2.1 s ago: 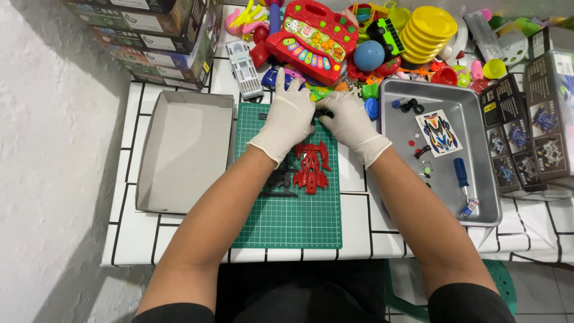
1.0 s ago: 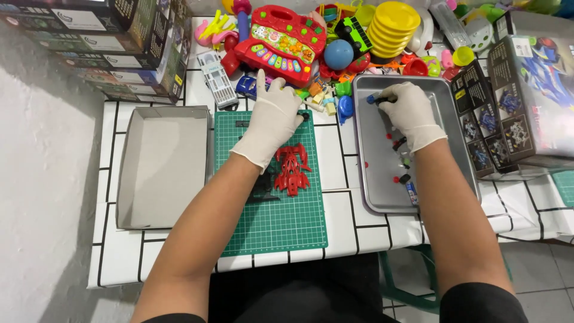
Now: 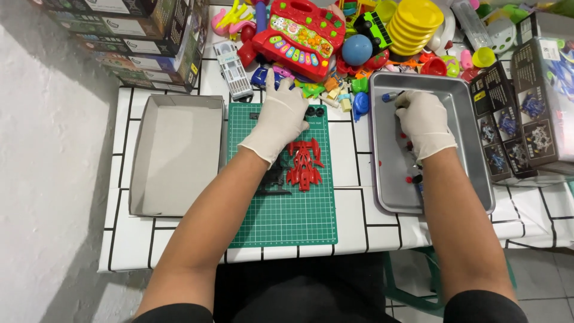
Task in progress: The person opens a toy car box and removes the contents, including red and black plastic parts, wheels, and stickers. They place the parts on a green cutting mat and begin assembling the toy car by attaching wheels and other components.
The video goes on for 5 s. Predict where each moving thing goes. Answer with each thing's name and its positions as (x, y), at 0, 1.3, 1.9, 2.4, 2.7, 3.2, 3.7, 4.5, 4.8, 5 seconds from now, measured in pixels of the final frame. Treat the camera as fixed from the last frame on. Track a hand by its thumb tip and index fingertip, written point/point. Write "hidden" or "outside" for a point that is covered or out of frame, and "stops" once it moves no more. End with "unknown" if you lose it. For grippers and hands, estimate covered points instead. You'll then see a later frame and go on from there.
black toy wheel: (402, 95) (402, 95) (404, 94) (336, 117) (323, 123) stops
black rubber tire: (410, 102) (410, 102) (410, 102) (410, 102) (410, 102) (410, 102) (415, 105) (432, 112) (428, 110) (425, 105)
left hand: (305, 126)/(299, 105) (299, 125)/(299, 105) (304, 120)/(303, 102) (306, 125)/(306, 106) (306, 126)/(305, 108) (306, 126)/(305, 106) (394, 152)/(395, 147) (418, 178)/(421, 174) (414, 170)/(419, 171) (404, 158)/(411, 148)
right hand: (402, 112)/(398, 104) (335, 110)/(329, 100) (404, 97)/(408, 87) (339, 123)/(336, 112) (327, 128)/(325, 121) (348, 104)/(348, 95) (410, 109)/(406, 100) (429, 118)/(435, 104) (427, 115)/(433, 100) (423, 109)/(428, 93)

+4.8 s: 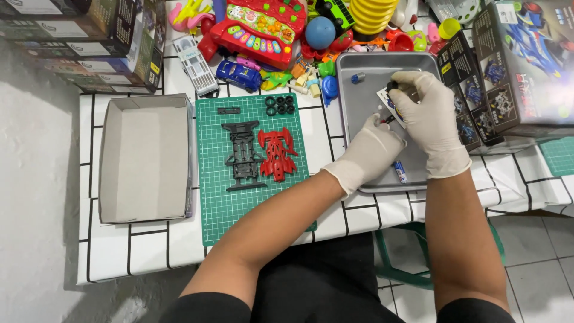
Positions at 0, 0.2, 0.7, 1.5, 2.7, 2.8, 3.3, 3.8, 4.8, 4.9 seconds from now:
black rubber tire: (393, 86) (388, 81) (285, 96) (283, 99) (260, 102) stops
small black plastic clip: (388, 119) (388, 119) (388, 119) (388, 119) (388, 119) (388, 119) (388, 119) (388, 123) (303, 109) (272, 106)
left hand: (389, 149)/(393, 149) (376, 137)/(382, 126) (253, 89)/(261, 89) (261, 92)/(260, 99) (241, 98)/(245, 94) (242, 100)/(244, 93) (233, 159)/(234, 152) (229, 160)/(233, 152) (227, 157)/(225, 145) (225, 158)/(221, 145)
right hand: (392, 91)/(396, 75) (387, 85)/(390, 68) (289, 103)/(278, 85) (286, 108)/(279, 90) (266, 114)/(257, 100) (274, 106)/(265, 91) (413, 121)/(404, 109) (403, 130)/(399, 116) (306, 112)/(303, 97) (277, 113)/(271, 97)

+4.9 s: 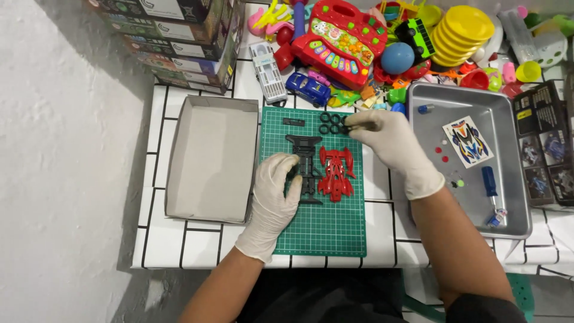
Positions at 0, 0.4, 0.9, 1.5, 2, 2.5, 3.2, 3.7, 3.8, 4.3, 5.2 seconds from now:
small black plastic clip: (347, 127) (298, 113) (297, 117) (294, 116) (301, 117) stops
thin metal axle: hidden hidden hidden hidden hidden (449, 127) (439, 134) hidden hidden hidden (370, 209)
left hand: (298, 173)/(296, 160) (296, 175)/(294, 159) (296, 175)/(293, 161) (297, 174)/(295, 162) (301, 174)/(301, 165) (300, 174)/(301, 163) (300, 174)/(301, 166) (298, 176)/(300, 169) (298, 176)/(300, 170) (297, 177)/(300, 170) (379, 237)/(389, 175)
right hand: (351, 135)/(346, 118) (310, 115)/(305, 112) (305, 124)/(300, 117) (301, 124)/(296, 118) (414, 115)/(400, 106) (480, 152)/(472, 137) (442, 126)/(443, 129) (440, 131)/(446, 132) (438, 130)/(445, 130) (434, 125)/(448, 126) (364, 193)/(363, 195)

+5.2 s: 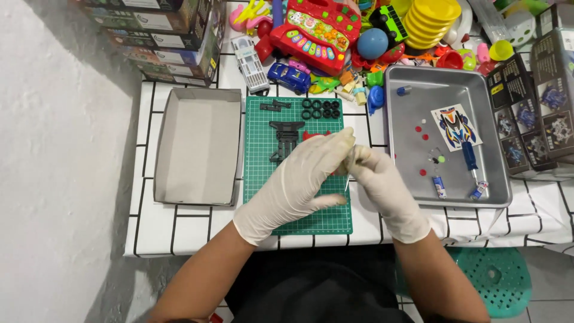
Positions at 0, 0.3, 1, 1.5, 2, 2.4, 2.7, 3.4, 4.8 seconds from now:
thin metal axle: (347, 180) (334, 194) (307, 201) (293, 204) (301, 204) (306, 202) (305, 203) (295, 186) (258, 204)
thin metal axle: (349, 172) (336, 185) (326, 187) (320, 188) hidden hidden hidden hidden (268, 214)
left hand: (353, 203)/(353, 137) (339, 210)/(344, 152) (317, 200)/(316, 152) (288, 213)/(281, 212) (301, 203)/(300, 204) (305, 205)/(306, 205) (308, 209)/(308, 209) (298, 196)/(295, 192) (262, 196)/(260, 191)
right hand: (340, 166)/(340, 168) (326, 181)/(331, 185) (313, 172)/(312, 174) (320, 196)/(320, 198) (314, 204)/(319, 208) (306, 203)/(310, 207) (307, 202)/(309, 204) (299, 210)/(307, 176) (273, 236)/(271, 223)

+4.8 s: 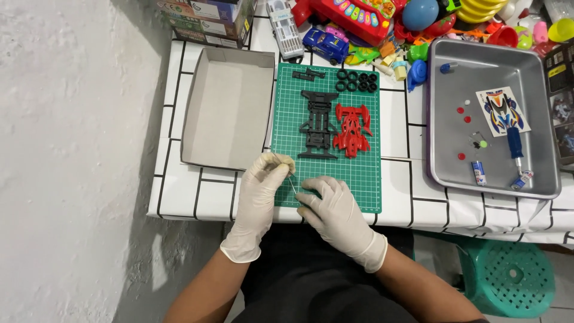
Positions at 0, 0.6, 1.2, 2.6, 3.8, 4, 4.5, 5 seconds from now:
thin metal axle: (289, 173) (289, 171) (318, 173) (308, 185) (283, 163) (281, 160) (281, 160) (276, 160)
thin metal axle: (293, 188) (291, 197) (323, 180) (310, 188) (285, 163) stops
left hand: (292, 165)/(290, 161) (290, 167)/(287, 165) (325, 178)/(319, 174) (314, 187)/(312, 185) (243, 166)/(222, 146) (243, 168)/(222, 149) (247, 171)/(246, 159) (276, 175)/(275, 160)
right hand: (298, 210)/(296, 198) (305, 207)/(308, 209) (330, 188)/(334, 191) (310, 211)/(302, 160) (291, 181)/(273, 147) stops

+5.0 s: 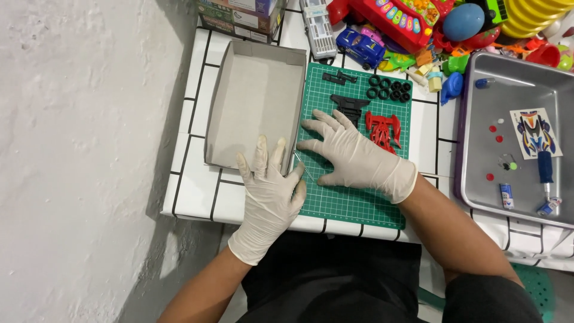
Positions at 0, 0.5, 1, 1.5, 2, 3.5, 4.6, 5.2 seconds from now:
left hand: (302, 181)/(303, 165) (301, 180)/(300, 161) (302, 179)/(302, 158) (304, 180)/(304, 156) (304, 179)/(304, 155) (305, 181)/(306, 157) (443, 176)/(444, 169) (467, 139)/(469, 138)
right hand: (317, 185)/(299, 147) (320, 183)/(309, 152) (319, 186)/(314, 163) (322, 186)/(317, 163) (320, 191)/(318, 171) (352, 196)/(349, 174) (508, 141)/(498, 134) (487, 134)/(486, 128)

